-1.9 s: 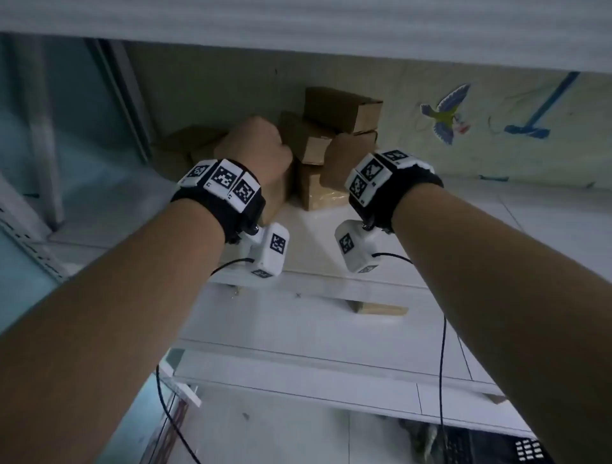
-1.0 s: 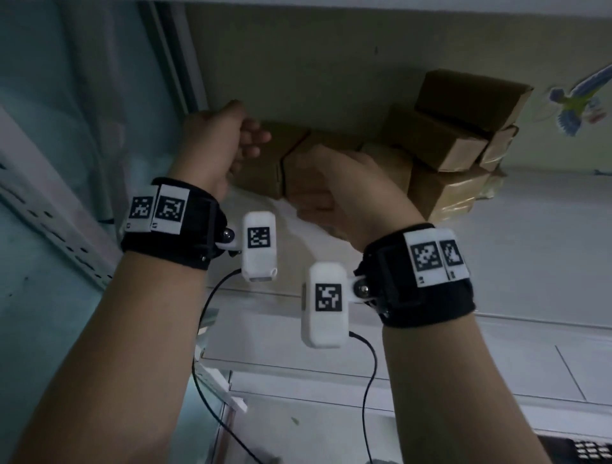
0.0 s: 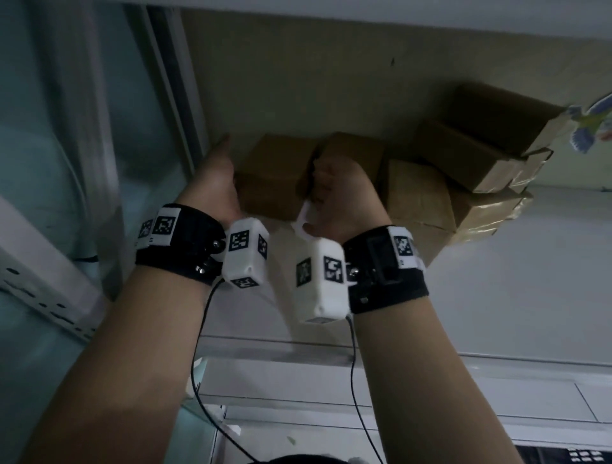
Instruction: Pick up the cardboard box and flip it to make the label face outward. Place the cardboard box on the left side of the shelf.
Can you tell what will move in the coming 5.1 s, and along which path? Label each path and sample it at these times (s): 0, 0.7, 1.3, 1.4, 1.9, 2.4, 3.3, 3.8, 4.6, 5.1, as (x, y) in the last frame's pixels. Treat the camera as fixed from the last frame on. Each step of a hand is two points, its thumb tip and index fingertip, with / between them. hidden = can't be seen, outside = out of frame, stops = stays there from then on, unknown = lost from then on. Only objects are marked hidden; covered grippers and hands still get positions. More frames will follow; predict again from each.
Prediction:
cardboard box with yellow-marked label: (275, 175) (277, 159) (268, 184) (270, 188) (267, 165) (276, 172) (287, 212) (254, 179) (316, 154) (314, 138)
left hand: (243, 130)/(272, 158) (240, 110)/(254, 126) (259, 148)/(240, 142) (267, 160)/(244, 147) (252, 154)/(242, 166) (263, 216)/(260, 200) (246, 173)/(254, 181) (212, 164)/(220, 151) (293, 135)/(300, 138) (290, 115)/(293, 132)
right hand: (307, 180)/(320, 174) (328, 137)/(327, 141) (316, 146)/(313, 146) (316, 142)/(309, 149) (295, 199)/(319, 176) (292, 182)/(297, 186) (325, 253)/(334, 176) (261, 181)/(279, 137) (312, 153)/(354, 128) (325, 123)/(335, 121)

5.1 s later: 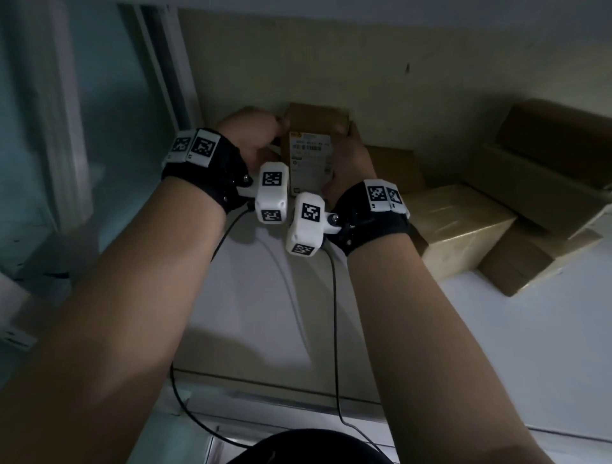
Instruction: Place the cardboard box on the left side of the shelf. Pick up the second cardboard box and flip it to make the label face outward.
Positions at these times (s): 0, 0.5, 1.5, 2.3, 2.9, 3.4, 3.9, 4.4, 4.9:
cardboard box with yellow-marked label: (315, 149) (312, 151) (328, 151) (328, 151) (328, 151) (328, 151) (328, 151) (317, 153) (316, 157)
wider cardboard box with yellow-marked label: (397, 169) (397, 169) (397, 169) (426, 193) (411, 233) (405, 239) (408, 241) (403, 237) (405, 242)
left hand: (290, 123)/(294, 141) (287, 121)/(286, 149) (347, 150)/(347, 162) (377, 167)/(379, 167) (376, 176)/(387, 170) (374, 183)/(373, 181) (370, 152)/(368, 168) (342, 144)/(331, 126) (351, 126)/(318, 144)
right hand: (328, 133)/(341, 130) (339, 127)/(327, 132) (475, 162)/(462, 164) (474, 176)/(469, 159) (470, 185)/(455, 166) (459, 196)/(441, 177) (404, 217)/(437, 192) (401, 212)/(434, 190) (397, 219)/(440, 201)

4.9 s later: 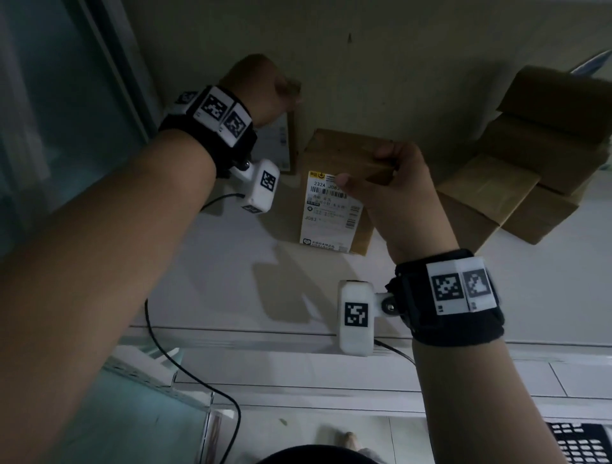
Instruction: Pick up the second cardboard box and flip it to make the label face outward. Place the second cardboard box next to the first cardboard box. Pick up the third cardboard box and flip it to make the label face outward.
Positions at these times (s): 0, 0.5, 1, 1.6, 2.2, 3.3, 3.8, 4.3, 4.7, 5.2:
wider cardboard box with yellow-marked label: (342, 191) (339, 190) (347, 169) (343, 156) (334, 138) (330, 129) (333, 129) stops
left hand: (300, 96)/(272, 116) (321, 148)/(318, 170) (315, 150)/(320, 156) (311, 152)/(304, 140) (249, 109)/(255, 121) (254, 136)/(254, 129) (256, 135)/(258, 130) (237, 158)/(252, 165) (274, 171)/(288, 176) (372, 180)/(384, 184)
right hand: (339, 174)/(373, 155) (349, 184)/(368, 150) (382, 148)/(361, 146) (374, 131)/(354, 137) (364, 116)/(334, 128) (367, 115)/(347, 133) unknown

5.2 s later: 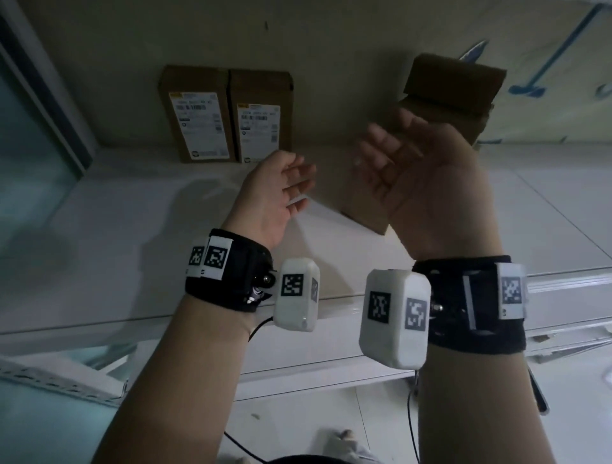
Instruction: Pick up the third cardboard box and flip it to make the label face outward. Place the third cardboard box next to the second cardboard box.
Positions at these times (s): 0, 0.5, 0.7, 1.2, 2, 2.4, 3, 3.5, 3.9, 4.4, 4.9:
cardboard box with blue-marked label: (368, 203) (392, 180) (383, 177) (327, 171) (336, 171) (327, 166) (332, 156) (339, 169) (337, 170) (344, 164) (348, 122)
left hand: (295, 157)/(306, 160) (340, 157)/(355, 160) (334, 153)/(354, 157) (297, 137)/(322, 145) (313, 168)/(268, 143) (322, 183)/(271, 152) (305, 167)/(295, 162) (324, 189)/(301, 156) (305, 175)/(298, 155) (301, 164)/(304, 159) (280, 127)/(285, 132)
right hand: (415, 133)/(396, 122) (433, 165)/(427, 165) (413, 161)/(411, 156) (347, 143)/(337, 155) (401, 148)/(344, 168) (400, 153)/(349, 182) (345, 167)/(331, 182) (357, 159)/(331, 179) (357, 156)/(324, 184) (362, 153)/(322, 178) (349, 137)/(342, 131)

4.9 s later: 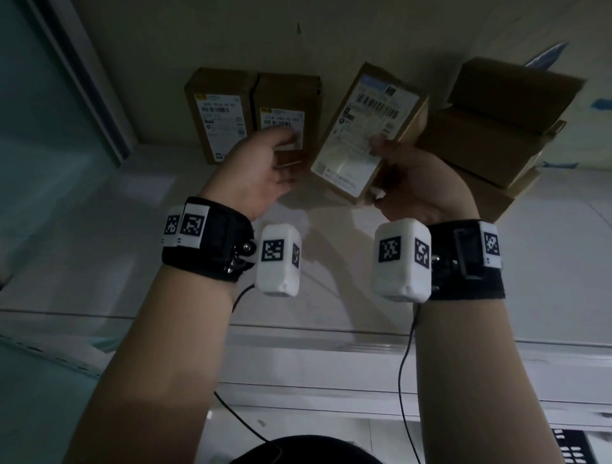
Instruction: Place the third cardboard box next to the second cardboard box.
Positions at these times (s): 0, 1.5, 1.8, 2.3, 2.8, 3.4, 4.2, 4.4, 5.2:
cardboard box with blue-marked label: (369, 133) (349, 130) (348, 129) (344, 128) stops
left hand: (294, 134)/(302, 139) (269, 133)/(289, 133) (268, 138)/(289, 134) (272, 139)/(293, 134) (272, 138)/(292, 134) (271, 138)/(286, 138) (275, 137)/(287, 141) (258, 140)/(262, 138) (202, 131)/(215, 137)
right hand: (365, 149)/(363, 142) (364, 158)/(366, 151) (367, 161)/(366, 160) (355, 160)/(355, 158) (362, 163)/(357, 158) (355, 149)/(356, 142) (358, 161)/(368, 141) (353, 166)/(373, 143) (344, 176)/(349, 148)

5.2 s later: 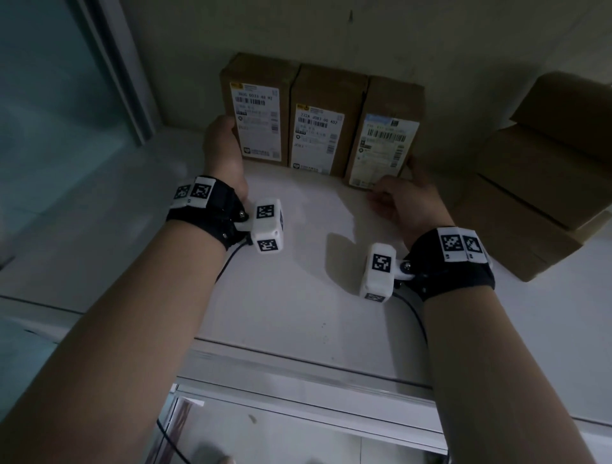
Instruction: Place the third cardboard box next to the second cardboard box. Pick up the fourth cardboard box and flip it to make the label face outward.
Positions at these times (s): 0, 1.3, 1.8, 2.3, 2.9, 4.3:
cardboard box with blue-marked label: (385, 135) (385, 135) (387, 135) (399, 127) stops
left hand: (231, 121)/(243, 129) (239, 131)/(250, 133) (235, 133)/(248, 133) (254, 162)/(256, 158) (365, 197)/(382, 192) outside/(586, 78)
right hand: (379, 188)/(388, 157) (378, 180)/(383, 159) (381, 177)/(400, 166) (384, 183)/(403, 186) (483, 245)/(477, 226) outside

